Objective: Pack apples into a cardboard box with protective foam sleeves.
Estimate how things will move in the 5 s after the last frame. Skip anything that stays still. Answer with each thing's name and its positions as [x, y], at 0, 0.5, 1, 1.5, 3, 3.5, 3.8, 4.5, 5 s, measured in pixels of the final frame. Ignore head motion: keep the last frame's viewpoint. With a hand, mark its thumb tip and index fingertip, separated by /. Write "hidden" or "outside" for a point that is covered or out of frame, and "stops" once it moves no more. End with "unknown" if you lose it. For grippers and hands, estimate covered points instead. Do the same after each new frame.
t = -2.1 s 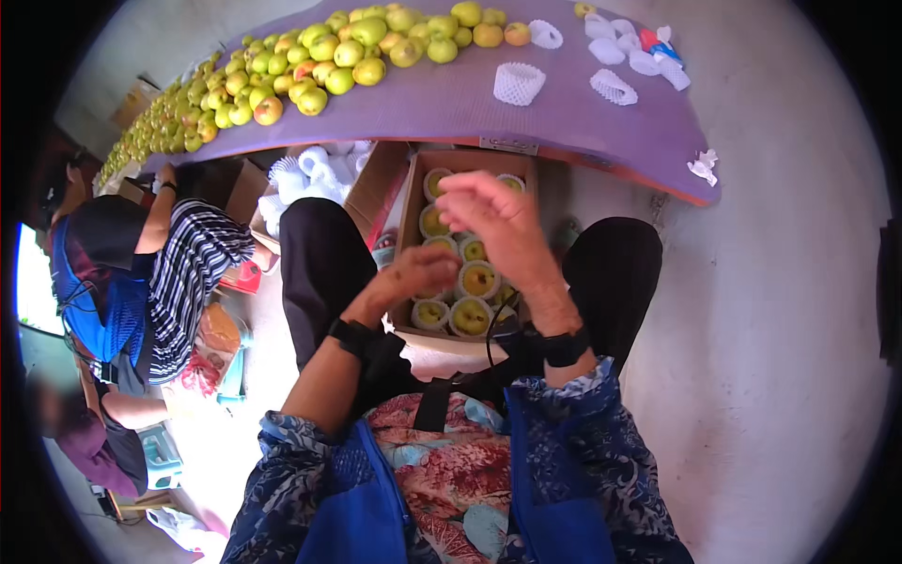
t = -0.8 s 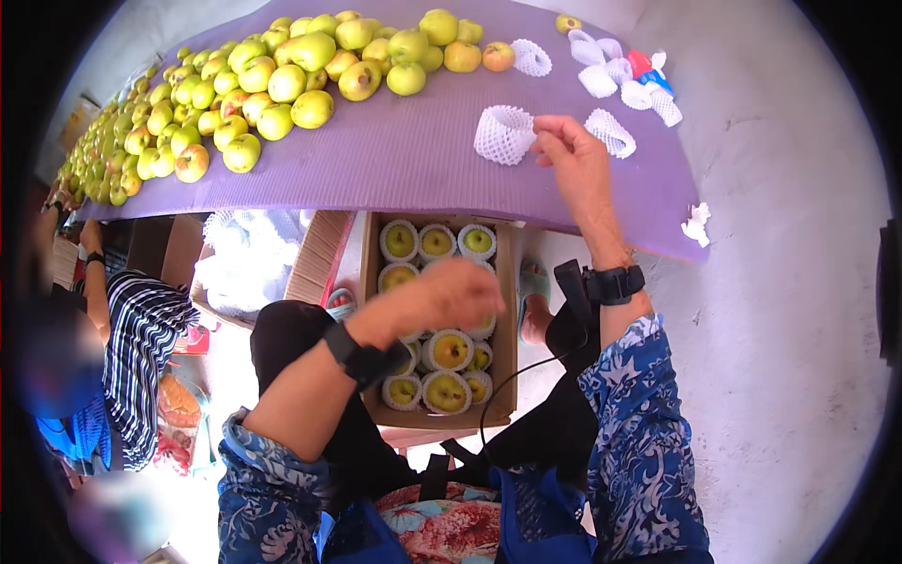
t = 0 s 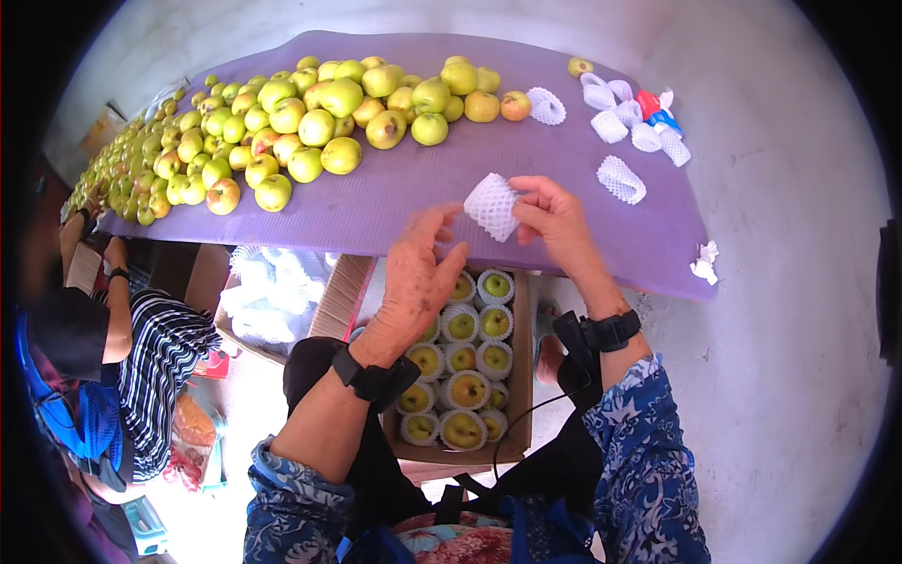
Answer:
white foam net sleeve: [493, 206] [454, 263] [462, 258] [431, 257] [405, 231] [398, 237] [405, 246] [431, 255] [428, 238]
large yellow-green apple: [459, 78] [459, 78] [459, 78] [459, 78] [459, 78] [459, 78] [459, 78] [454, 78] [474, 96]
left hand: [464, 250]/[457, 214] [444, 243]/[436, 229] [443, 247]/[435, 232] [424, 240]/[411, 234] [387, 222]/[384, 218] [382, 226]/[374, 226] [390, 234]/[384, 231] [419, 242]/[410, 241] [414, 225]/[405, 224]
right hand: [513, 209]/[510, 186] [475, 233]/[473, 212] [484, 247]/[484, 232] [479, 272]/[475, 238] [592, 223]/[592, 214] [509, 143]/[523, 113] [478, 113]/[490, 65] [449, 92]/[452, 62] [469, 114]/[484, 84]

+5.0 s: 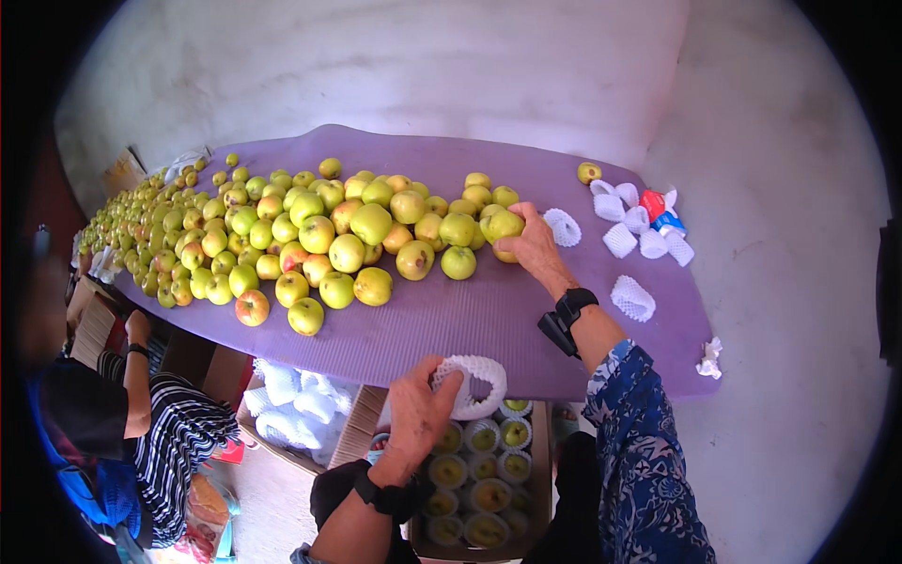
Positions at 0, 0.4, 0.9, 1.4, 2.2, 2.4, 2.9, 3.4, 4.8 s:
white foam net sleeve: [471, 386] [460, 370] [452, 361] [455, 365] [458, 375] stops
large yellow-green apple: [505, 227] [527, 296] [525, 319] [478, 379] [478, 386] [482, 383] [485, 370] [478, 372] [461, 374]
yellow apple: [506, 251] [524, 265] [528, 276] stops
left hand: [458, 374]/[447, 369] [445, 360]/[434, 347] [434, 351]/[422, 347] [457, 358]/[438, 357] [455, 360]/[448, 366] [456, 360]/[451, 372] [454, 358]/[446, 369] [478, 377]/[459, 344] [470, 377]/[445, 345]
right hand: [499, 246]/[512, 212] [522, 316]/[532, 273] [521, 336]/[534, 293] [485, 403]/[480, 345] [486, 409]/[478, 354] [487, 407]/[481, 354] [486, 395]/[489, 342] [480, 400]/[478, 345] [498, 364]/[491, 350]

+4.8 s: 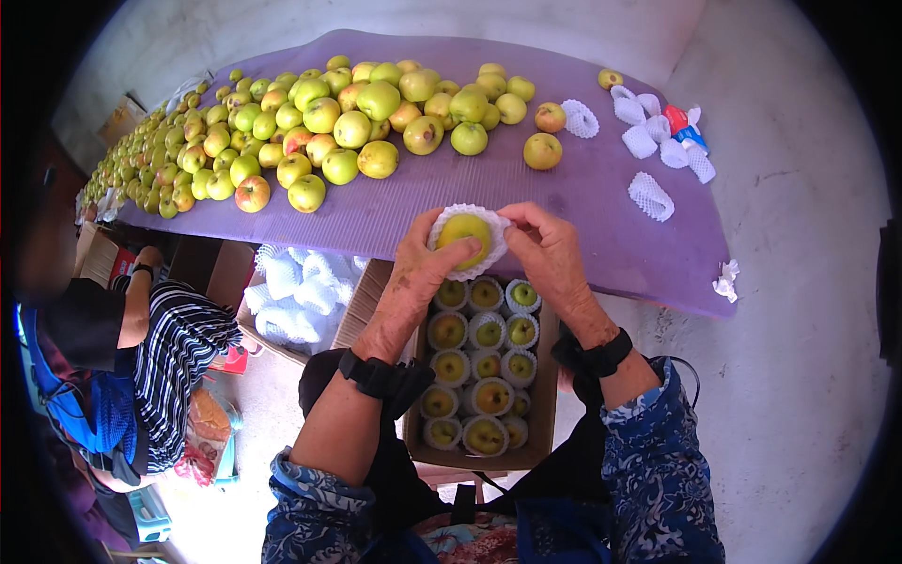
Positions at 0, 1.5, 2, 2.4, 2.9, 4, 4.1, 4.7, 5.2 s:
white foam net sleeve: [467, 241] [473, 230] [472, 245] [504, 368] [504, 405] stops
large yellow-green apple: [465, 240] [473, 232] [469, 239] [503, 366] [504, 404] stops
left hand: [475, 242]/[451, 216] [491, 269]/[457, 213] [484, 265]/[457, 216] [504, 388]/[494, 341] [509, 418]/[492, 393] [496, 420]/[502, 386] stops
right hand: [506, 234]/[499, 220] [480, 233]/[477, 218] [500, 216]/[501, 197] [527, 215]/[528, 204] [526, 237]/[527, 230] [521, 259]/[526, 255] [521, 259]/[526, 254] [512, 259]/[517, 244] [514, 261]/[518, 246]

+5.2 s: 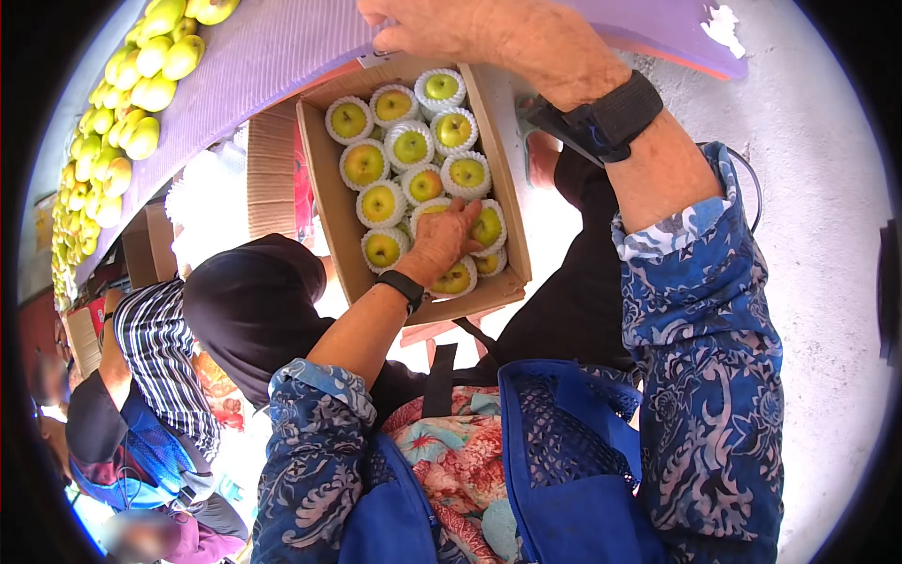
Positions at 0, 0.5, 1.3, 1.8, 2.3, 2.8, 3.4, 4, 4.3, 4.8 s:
white foam net sleeve: [485, 227] [484, 223] [488, 227] [488, 229] [490, 240] [490, 241] [499, 270] [495, 268] stops
large yellow-green apple: [485, 227] [484, 223] [488, 227] [488, 229] [490, 240] [490, 241] [498, 270] stops
left hand: [473, 250]/[476, 205] [474, 245]/[468, 202] [480, 248]/[469, 202] [479, 250]/[473, 207] [474, 255]/[481, 212] [472, 257]/[483, 213] [468, 265]/[510, 250] [486, 276]/[505, 248] [491, 273]/[504, 248] [477, 276]/[491, 245]

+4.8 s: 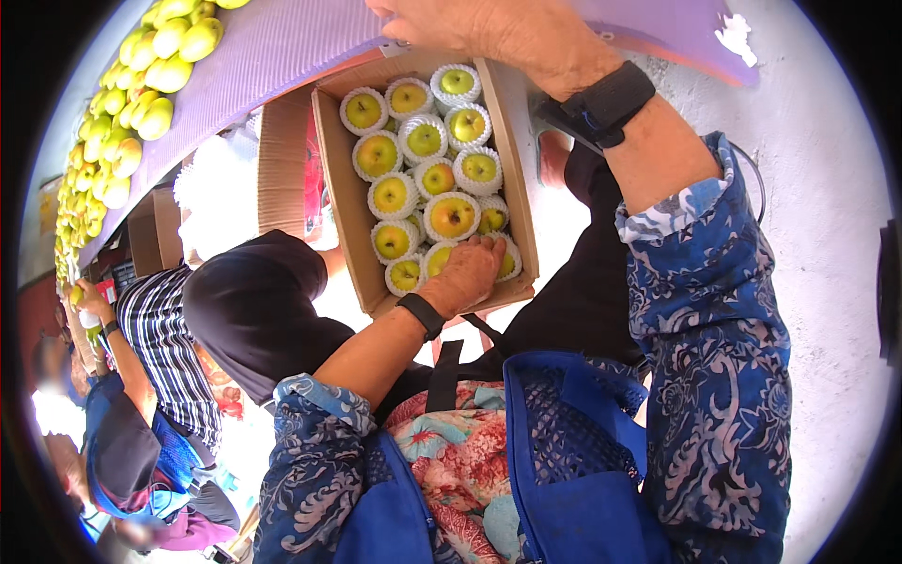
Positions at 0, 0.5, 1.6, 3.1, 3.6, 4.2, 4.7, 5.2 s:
left hand: [485, 271]/[499, 241] [476, 251]/[490, 226] [477, 130]/[482, 137] outside outside outside outside outside
right hand: [387, 23]/[386, 5] [389, 23]/[391, 12] [361, 9]/[365, 11] outside outside outside outside outside

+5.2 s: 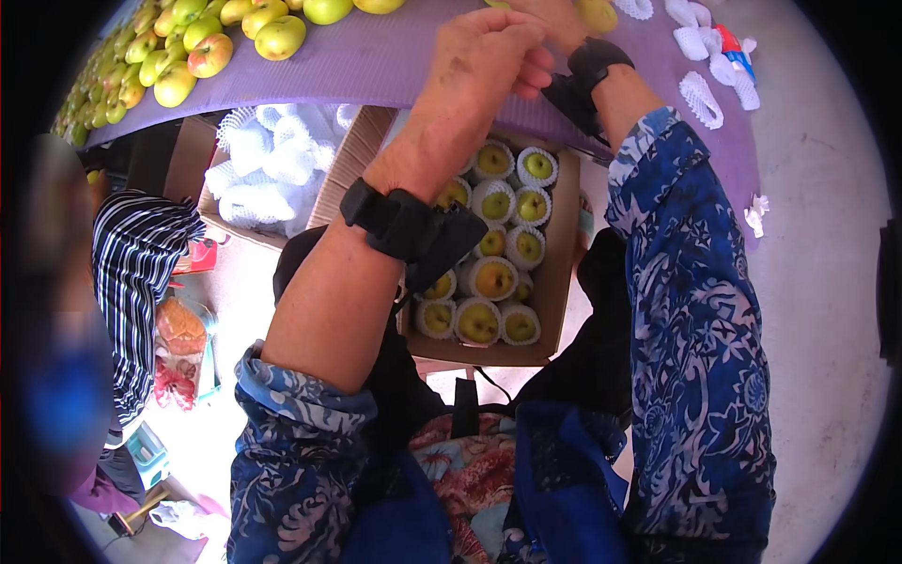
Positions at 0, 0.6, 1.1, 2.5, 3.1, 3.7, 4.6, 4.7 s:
green apple: hidden [532, 42] [566, 67] [578, 60] [594, 55] [601, 65] [612, 84] [605, 82]
white foam net sleeve: [700, 100] [700, 100] [700, 100] [678, 73] [617, 55] [613, 58] [619, 77] [620, 74]
left hand: [541, 31]/[544, 34] [526, 27]/[515, 22] [563, 87]/[542, 31] [564, 67]/[555, 60] [556, 41]/[578, 56] [557, 46]/[584, 65] [573, 67]/[587, 76] [573, 65]/[583, 74]
right hand: outside [511, 20]/[525, 13] [540, 59]/[556, 60] [667, 97]/[672, 90] [642, 68]/[619, 68] [616, 82]/[625, 63] [611, 91]/[604, 76] [617, 86]/[611, 73]

